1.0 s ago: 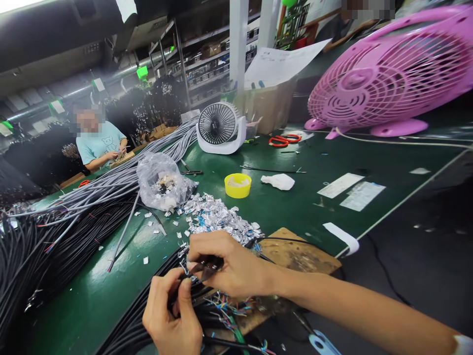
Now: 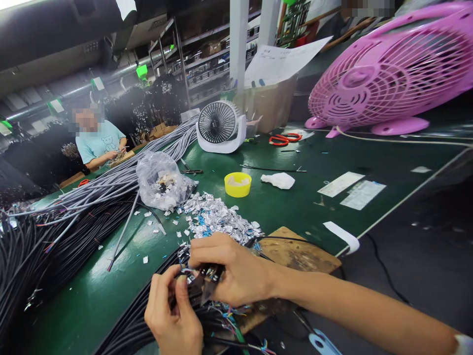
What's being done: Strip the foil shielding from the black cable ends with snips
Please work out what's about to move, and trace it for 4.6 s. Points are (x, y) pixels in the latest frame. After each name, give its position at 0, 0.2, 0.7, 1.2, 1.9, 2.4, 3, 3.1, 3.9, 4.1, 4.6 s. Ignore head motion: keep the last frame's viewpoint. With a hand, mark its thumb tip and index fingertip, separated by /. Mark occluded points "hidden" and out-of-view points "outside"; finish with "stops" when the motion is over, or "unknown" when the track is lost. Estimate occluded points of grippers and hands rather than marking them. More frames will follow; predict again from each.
black thread snips: (209, 277) (213, 260) (205, 266) (211, 286) (204, 265) (202, 265) (210, 247) (209, 250) (202, 248) (200, 250) (201, 255)
black cable with exposed colored wires: (174, 289) (170, 284) (174, 282) (175, 291) (175, 291) (178, 288) (175, 291) (173, 291) (173, 284) (173, 285) (173, 279)
left hand: (175, 277)/(180, 268) (173, 272)/(178, 267) (176, 275)/(181, 269) (176, 279)/(186, 269) (184, 279)/(190, 283) (190, 276)/(193, 276) (184, 279)/(192, 288) (183, 279)/(192, 289) (179, 274)/(187, 279) (180, 274)/(193, 287) (177, 275)/(179, 264)
right hand: (194, 282)/(202, 286) (196, 263)/(196, 270) (188, 272)/(178, 263) (191, 281)/(200, 289) (188, 275)/(187, 275) (202, 263)/(192, 269) (187, 251)/(192, 262) (185, 254)/(188, 262) (181, 253)/(194, 262) (183, 263)/(194, 267) (188, 264)/(190, 271)

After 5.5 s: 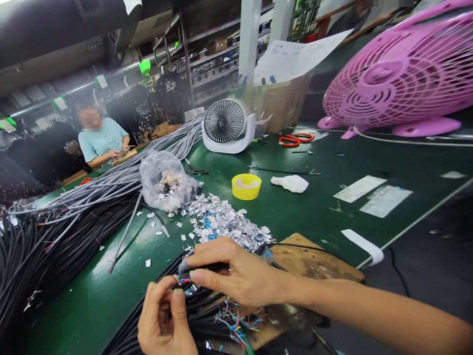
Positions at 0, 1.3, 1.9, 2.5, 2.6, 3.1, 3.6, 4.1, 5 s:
left hand: (174, 288)/(176, 281) (181, 298)/(188, 289) (181, 291)/(189, 294) (180, 293)/(186, 289) (181, 292)/(186, 288) (187, 296)/(189, 290) (173, 282)/(186, 323) (182, 289)/(184, 298) (180, 289)/(189, 296)
right hand: (189, 273)/(197, 289) (194, 278)/(194, 284) (196, 277)/(207, 295) (194, 278)/(203, 292) (194, 278)/(201, 291) (195, 277)/(197, 285) (193, 278)/(197, 287) (193, 280)/(199, 291) (192, 277)/(201, 290)

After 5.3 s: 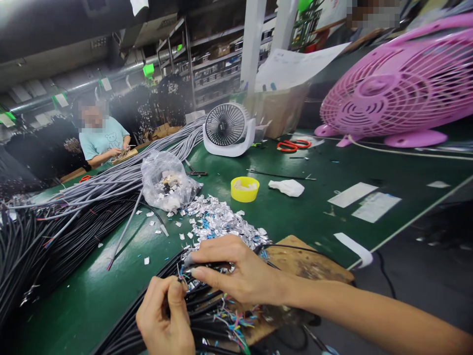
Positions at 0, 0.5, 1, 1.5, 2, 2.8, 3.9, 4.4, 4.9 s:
black thread snips: (218, 266) (215, 259) (202, 270) (199, 255) (200, 253) (201, 263) (201, 273) (205, 282) (211, 304)
black cable with exposed colored wires: (178, 288) (173, 292) (178, 297) (179, 299) (180, 300) (182, 294) (182, 295) (179, 294) (183, 295)
left hand: (184, 284)/(188, 292) (171, 279)/(177, 315) (177, 286)/(187, 317) (187, 296)/(182, 315) (189, 296)/(183, 317) (175, 282)/(189, 318) (181, 289)/(193, 323) (175, 284)/(188, 315) (179, 285)/(190, 316)
right hand: (192, 270)/(191, 275) (190, 265)/(193, 272) (188, 294)/(193, 296) (182, 284)/(196, 282) (186, 278)/(199, 282) (186, 273)/(190, 280) (185, 284)/(202, 283) (191, 274)/(183, 284) (198, 284)/(194, 291)

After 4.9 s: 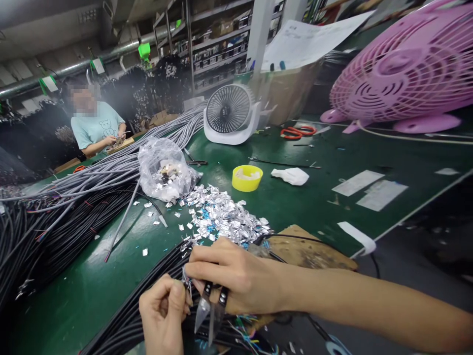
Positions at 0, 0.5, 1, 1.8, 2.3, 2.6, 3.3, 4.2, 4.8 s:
black thread snips: (213, 299) (195, 294) (187, 275) (201, 252) (212, 263) (215, 280) (222, 284) (220, 289) (222, 276)
black cable with exposed colored wires: (183, 290) (180, 288) (167, 290) (176, 295) (178, 293) (177, 290) (177, 289) (178, 292) (183, 301)
left hand: (178, 279)/(190, 309) (176, 280)/(181, 311) (159, 278)/(167, 314) (182, 290)/(182, 308) (186, 286)/(185, 305) (180, 283)/(181, 304) (180, 284)/(183, 300) (181, 284)/(185, 302) (182, 291)/(183, 287)
right hand: (200, 278)/(195, 285) (190, 277)/(195, 282) (185, 275)/(176, 274) (184, 256)/(178, 256) (192, 276)/(191, 276) (194, 276)/(189, 281) (194, 272)/(193, 279) (196, 273)/(191, 277) (196, 277)/(203, 286)

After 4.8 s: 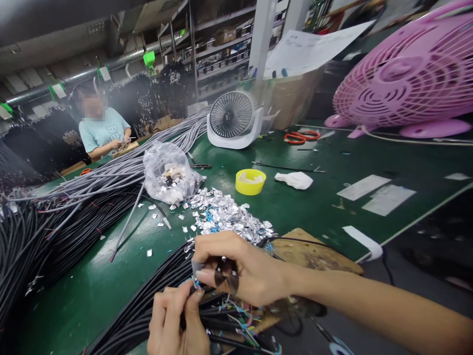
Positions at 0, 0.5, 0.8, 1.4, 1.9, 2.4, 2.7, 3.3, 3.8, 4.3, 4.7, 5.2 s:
black thread snips: (225, 273) (221, 268) (220, 272) (213, 261) (212, 265) (213, 270) (212, 261) (216, 266) (218, 271) (211, 251) (211, 257) (215, 270)
black cable with exposed colored wires: (188, 298) (187, 292) (189, 291) (194, 300) (190, 300) (191, 301) (190, 300) (186, 290) (187, 289) stops
left hand: (187, 289)/(188, 285) (195, 285)/(199, 285) (192, 279)/(198, 286) (200, 292)/(210, 302) (195, 292)/(206, 313) (200, 295)/(212, 322) (196, 295)/(207, 320) (187, 287)/(200, 316) (188, 282)/(205, 289) (188, 282)/(198, 284) (183, 281)/(191, 286) (187, 282)/(194, 289)
right hand: (200, 274)/(207, 282) (203, 270)/(202, 279) (202, 271)/(200, 276) (214, 287)/(215, 291) (211, 289)/(216, 299) (212, 293)/(212, 295) (203, 276)/(205, 283) (200, 285)/(193, 277) (199, 276)/(201, 281) (196, 265)/(201, 272) (198, 264)/(198, 275) (198, 274)/(192, 279)

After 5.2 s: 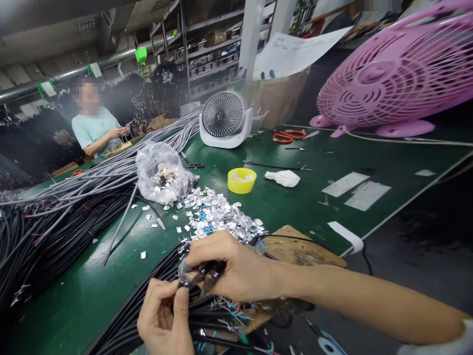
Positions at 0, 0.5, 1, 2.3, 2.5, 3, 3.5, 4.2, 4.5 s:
black thread snips: (208, 272) (206, 262) (204, 268) (208, 272) (208, 273) (209, 271) (208, 279) stops
black cable with exposed colored wires: (177, 290) (179, 289) (179, 289) (179, 290) (179, 290) (176, 289) (178, 290) (176, 284) (179, 280)
left hand: (180, 285)/(187, 292) (177, 285)/(193, 300) (177, 285)/(192, 313) (176, 287)/(191, 312) (176, 288)/(191, 313) (172, 285)/(188, 301) (180, 285)/(191, 299) (175, 278)/(185, 293) (180, 276)/(190, 288)
right hand: (191, 276)/(185, 283) (191, 270)/(170, 261) (189, 279)/(185, 284) (192, 284)/(185, 285) (193, 282)/(186, 285) (194, 281)/(192, 282) (191, 281)/(184, 285) (189, 277)/(183, 282) (191, 275)/(189, 278)

